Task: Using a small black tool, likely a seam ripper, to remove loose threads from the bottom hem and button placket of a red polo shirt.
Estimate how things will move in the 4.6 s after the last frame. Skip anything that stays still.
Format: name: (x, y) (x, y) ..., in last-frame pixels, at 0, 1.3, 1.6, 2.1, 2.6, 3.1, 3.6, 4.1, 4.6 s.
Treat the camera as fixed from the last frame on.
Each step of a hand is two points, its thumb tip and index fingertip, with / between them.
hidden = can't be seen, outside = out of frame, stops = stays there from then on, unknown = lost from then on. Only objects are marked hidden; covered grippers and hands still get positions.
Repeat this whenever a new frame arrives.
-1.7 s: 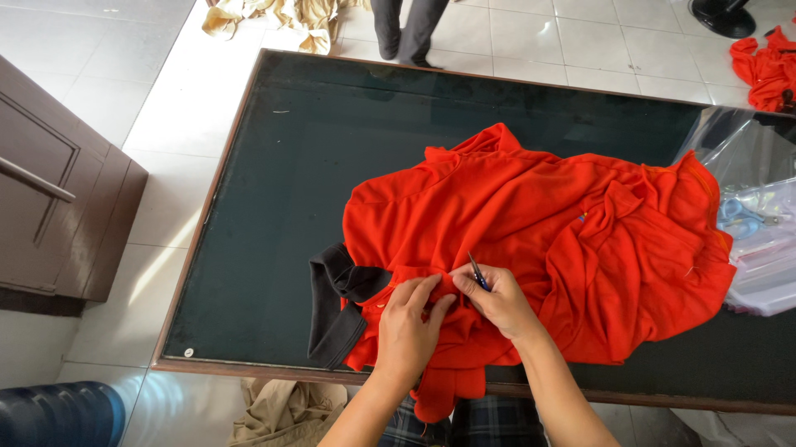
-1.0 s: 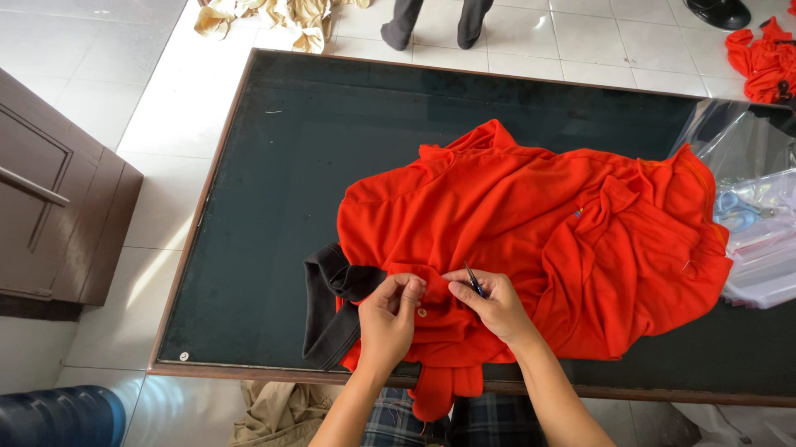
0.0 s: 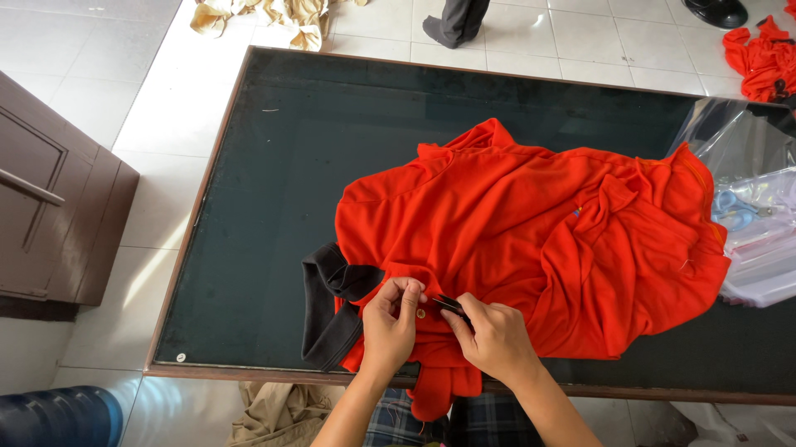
small black thread snips: (451, 305) (477, 301) (464, 290) (471, 289) (453, 305) (453, 297) (489, 296) (498, 274) (494, 291)
left hand: (416, 290)/(425, 296) (429, 308)/(434, 319) (426, 291)/(428, 287) (429, 293)/(433, 300) (422, 296)/(428, 300) (428, 303)/(433, 313) (376, 439)/(386, 426) (430, 328)/(417, 298) (407, 359)/(412, 365)
right hand: (446, 319)/(462, 324) (455, 308)/(458, 300) (442, 297)/(436, 288) (448, 293)/(443, 295) (449, 317)/(462, 318) (451, 308)/(461, 317) (454, 306)/(455, 294) (472, 278)/(473, 282) (482, 273)/(493, 286)

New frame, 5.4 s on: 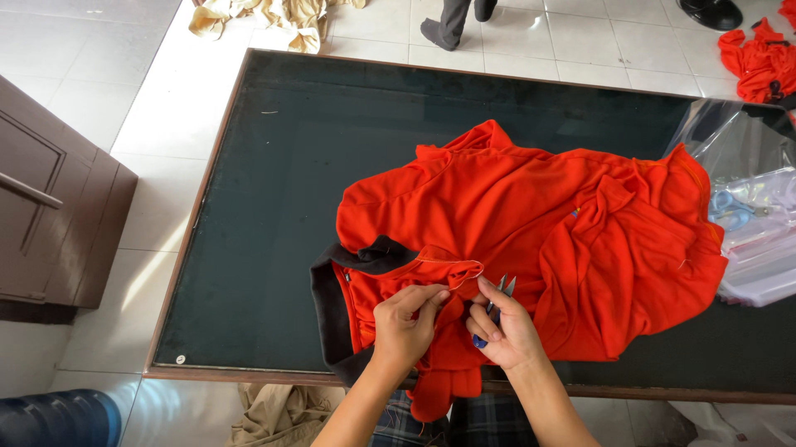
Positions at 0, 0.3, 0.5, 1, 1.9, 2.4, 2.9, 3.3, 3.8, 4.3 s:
small black thread snips: (495, 308) (496, 304) (509, 293) (447, 299) (442, 297) (441, 294) (459, 300) (446, 301) (440, 296) (423, 293)
left hand: (446, 300)/(448, 295) (432, 294)/(434, 295) (425, 294)/(429, 295) (428, 298)/(431, 302) (418, 298)/(427, 310) (420, 302)/(428, 316) (391, 301)/(400, 303) (416, 296)/(418, 298) (407, 302)/(410, 305) (406, 303)/(410, 309)
right hand: (485, 288)/(483, 302) (479, 286)/(484, 302) (488, 293)/(492, 281) (444, 316)/(448, 300) (444, 310)/(447, 297) (446, 307)/(449, 305) (449, 311)/(448, 307) (437, 312)/(435, 297) (434, 308)/(436, 296) (426, 306)/(430, 301)

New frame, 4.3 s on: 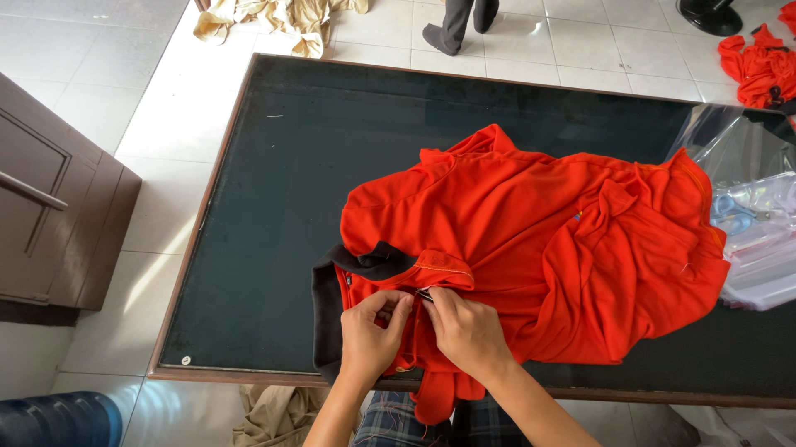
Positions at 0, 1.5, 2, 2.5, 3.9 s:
small black thread snips: (427, 296) (464, 286) (480, 289) (477, 297) (484, 289)
left hand: (410, 306)/(414, 311) outside (434, 306)/(441, 295) (441, 294)/(446, 290) (437, 291)/(440, 293)
right hand: (429, 309)/(434, 303) (456, 299)/(449, 302) (453, 297)/(457, 289) (450, 310)/(462, 287) (463, 297)/(462, 287)

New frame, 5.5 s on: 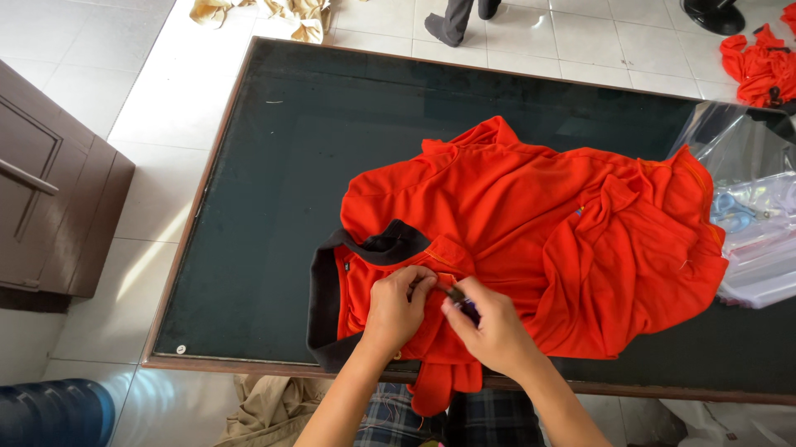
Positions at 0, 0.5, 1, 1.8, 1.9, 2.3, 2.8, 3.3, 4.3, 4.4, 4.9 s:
small black thread snips: (461, 302) (453, 293) (450, 291) (451, 288) (448, 288) (434, 285) (434, 284) (474, 270) (460, 282) (461, 283) (443, 286)
left hand: (431, 285)/(435, 286) (428, 287)/(434, 290) (427, 287)/(433, 291) (426, 287)/(425, 287) (427, 286)/(427, 287) (419, 286)/(422, 288) (419, 289)/(423, 292) (321, 382)/(319, 398) (420, 285)/(422, 286) (417, 287)/(421, 289) (413, 292)/(420, 295)
right hand: (445, 314)/(456, 309) (452, 309)/(457, 302) (451, 307)/(457, 301) (450, 301)/(455, 294) (449, 302)/(453, 294) (442, 301)/(444, 295) (440, 298)/(445, 299) (467, 284)/(468, 295) (448, 290)/(444, 290) (449, 293)/(447, 290) (444, 299)/(445, 290)

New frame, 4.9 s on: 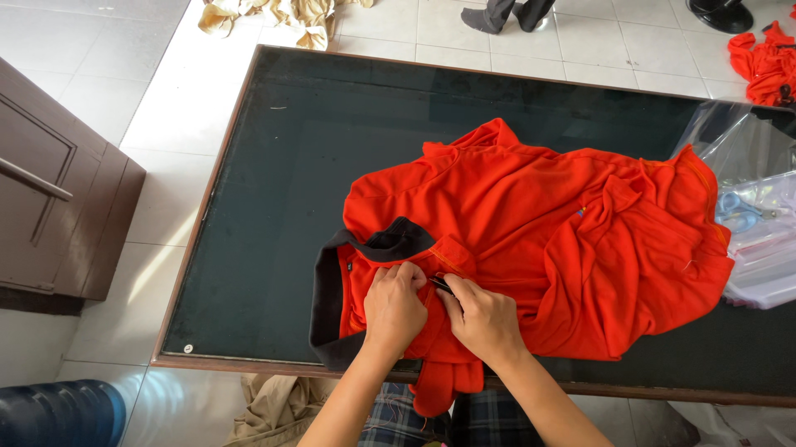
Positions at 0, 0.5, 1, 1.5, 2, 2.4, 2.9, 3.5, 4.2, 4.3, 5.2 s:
small black thread snips: (443, 286) (442, 281) (461, 280) (459, 283) (457, 281) (446, 335) (436, 334) (443, 330) (461, 304) (460, 299) (472, 297)
left hand: (414, 292)/(421, 295) (411, 292)/(424, 297) (391, 411)/(390, 423) (427, 340)/(425, 332) (427, 335)/(424, 347) (422, 343)/(421, 347) (424, 344)/(423, 349) (383, 387)/(388, 403) (396, 377)/(398, 339) (378, 354)/(392, 344) (408, 310)/(404, 311)
right hand: (444, 298)/(445, 289) (445, 296)/(446, 289) (454, 294)/(455, 290) (451, 294)/(459, 283) (450, 296)/(457, 286) (443, 347)/(450, 338) (442, 342)/(446, 339) (441, 343)/(447, 331) (457, 311)/(441, 293) (454, 299)/(446, 290) (459, 296)/(468, 305)

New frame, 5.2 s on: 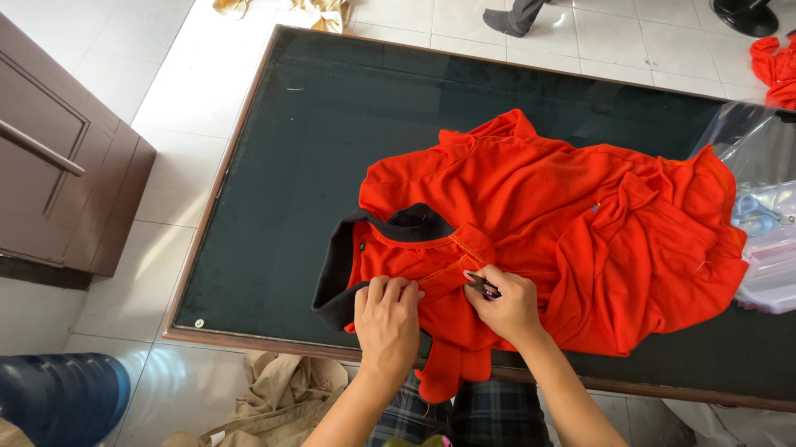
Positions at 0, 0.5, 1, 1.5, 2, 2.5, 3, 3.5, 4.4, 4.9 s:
red polo shirt with black collar: (540, 243) (539, 242) (537, 244) (536, 248) (529, 248) stops
small black thread snips: (483, 286) (446, 308) (447, 304) (444, 302) (407, 299) (395, 318) (389, 321) (389, 320) (402, 306) (377, 314)
left hand: (419, 295)/(415, 295) (407, 307)/(413, 320) (370, 334)/(373, 347) (370, 318)/(377, 303) (362, 339)/(361, 334) (371, 334)/(373, 337) (368, 338)/(369, 340) (364, 352)/(373, 358) (353, 333)/(359, 333) (353, 335)/(358, 339)
right hand: (470, 284)/(478, 293) (437, 316)/(453, 316) (436, 316)/(452, 313) (435, 318)/(447, 311) (401, 315)/(419, 316) (393, 330)/(416, 331) (387, 333)/(412, 336) (388, 331)/(410, 338) (394, 325)/(406, 320) (373, 327)/(394, 332)

